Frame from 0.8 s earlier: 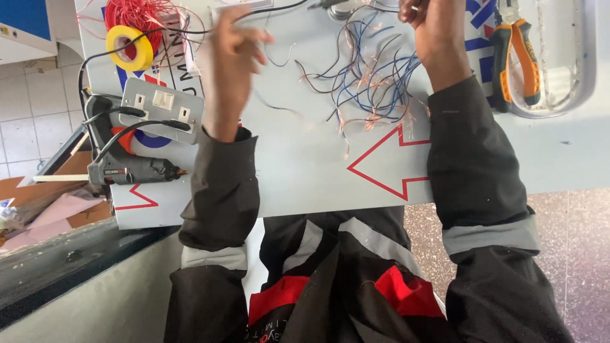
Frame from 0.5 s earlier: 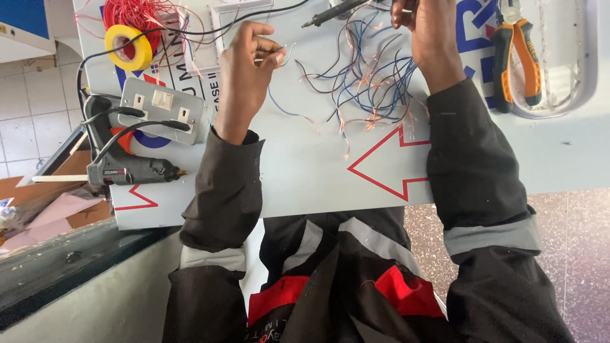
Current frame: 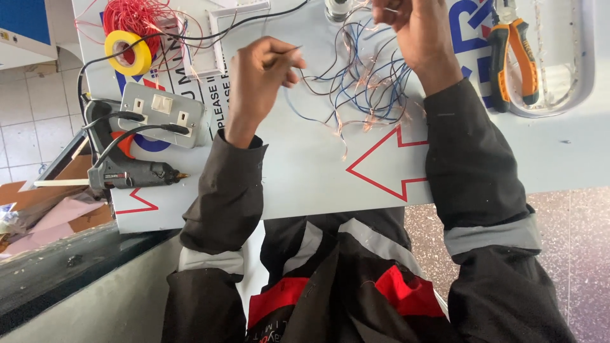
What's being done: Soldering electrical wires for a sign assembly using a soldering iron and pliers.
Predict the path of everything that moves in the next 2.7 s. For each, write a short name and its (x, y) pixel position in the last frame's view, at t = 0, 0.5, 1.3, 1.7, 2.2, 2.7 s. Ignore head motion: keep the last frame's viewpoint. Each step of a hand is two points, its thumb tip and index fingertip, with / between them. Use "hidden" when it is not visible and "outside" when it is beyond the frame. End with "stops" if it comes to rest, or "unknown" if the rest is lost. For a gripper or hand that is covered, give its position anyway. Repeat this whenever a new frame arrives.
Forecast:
blue-handled soldering iron: (349, 14) (351, 22) (341, 32) (346, 27) outside outside
short blue wire: (288, 99) (295, 104) (313, 95) (297, 103) (303, 55) (302, 56)
left hand: (297, 52)/(298, 56) (323, 58)/(329, 65) (319, 70)/(323, 71) (320, 71)/(320, 84) (285, 60)/(284, 62) (287, 59)/(287, 63)
right hand: outside (327, 50)/(343, 32) (323, 53)/(338, 43) (327, 55)/(347, 42) outside/(402, 13) outside

